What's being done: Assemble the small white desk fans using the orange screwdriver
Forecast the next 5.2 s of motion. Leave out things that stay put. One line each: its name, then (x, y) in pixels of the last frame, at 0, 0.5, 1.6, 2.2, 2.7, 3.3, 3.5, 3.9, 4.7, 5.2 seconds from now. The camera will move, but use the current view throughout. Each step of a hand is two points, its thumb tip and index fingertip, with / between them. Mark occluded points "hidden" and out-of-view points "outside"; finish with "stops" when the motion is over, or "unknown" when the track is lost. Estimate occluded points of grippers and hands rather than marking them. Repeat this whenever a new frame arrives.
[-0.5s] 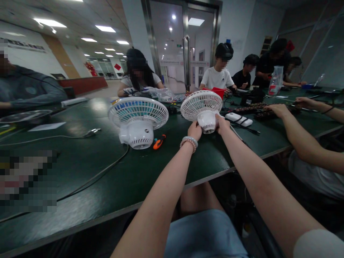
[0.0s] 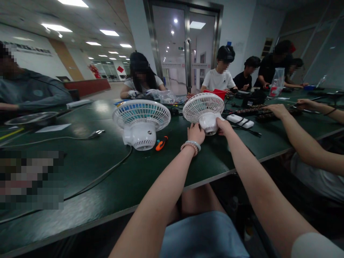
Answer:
white desk fan with blue blades: (142, 124) (142, 124) (142, 124) (142, 124) (145, 124) (147, 125) (152, 125) stops
orange and black screwdriver: (161, 143) hidden (175, 149) (186, 144) (196, 139) stops
small teal fan knob: hidden hidden hidden (159, 146) hidden hidden hidden hidden (167, 136) (166, 135)
left hand: (202, 129)/(200, 124) (171, 148)/(176, 140) (174, 146)/(178, 147) (150, 130)/(151, 121) unknown

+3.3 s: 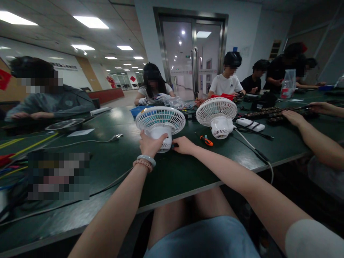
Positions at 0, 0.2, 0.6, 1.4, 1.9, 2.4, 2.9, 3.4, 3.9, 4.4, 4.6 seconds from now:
left hand: (166, 135)/(142, 131) (169, 135)/(145, 130) (172, 135)/(147, 131) (172, 136)/(149, 130) stops
right hand: (174, 148)/(171, 146) (178, 147)/(175, 146) (181, 146)/(179, 144) (180, 139)/(179, 139) (179, 138)/(177, 137) (178, 139)/(179, 137) (177, 139)/(176, 138) stops

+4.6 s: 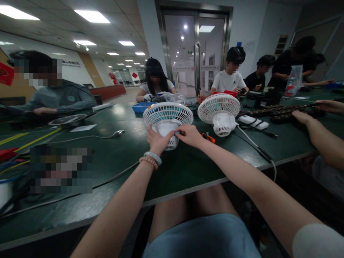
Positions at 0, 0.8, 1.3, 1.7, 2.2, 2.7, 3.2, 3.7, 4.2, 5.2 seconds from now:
left hand: (173, 132)/(150, 125) (172, 133)/(153, 123) (172, 133)/(154, 123) (172, 133)/(154, 123) (176, 138)/(176, 129) (177, 136)/(178, 129) stops
right hand: (178, 135)/(176, 134) (176, 133)/(176, 133) (175, 131)/(176, 134) (175, 131)/(176, 134) (175, 131)/(176, 132) (177, 130)/(175, 128) (186, 143)/(180, 142) (188, 141)/(185, 144) (182, 127)/(182, 125) (180, 131)/(185, 129)

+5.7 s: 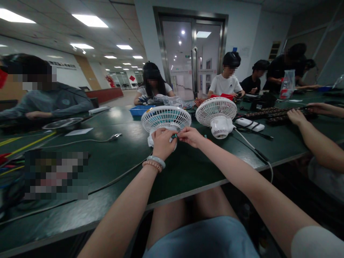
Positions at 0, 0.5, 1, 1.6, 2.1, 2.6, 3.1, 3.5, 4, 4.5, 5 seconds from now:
orange and black screwdriver: (207, 140) (207, 140) (202, 138) (198, 136) (204, 118) (197, 123) stops
right hand: (177, 136)/(182, 134) (179, 137)/(181, 141) (200, 138)/(200, 133) (200, 138)/(201, 132) (204, 116)/(205, 111) (206, 112)/(205, 113) (204, 113)/(204, 114) (203, 113)/(204, 114) (203, 113)/(203, 115) (203, 113)/(203, 115) (206, 117)/(202, 115)

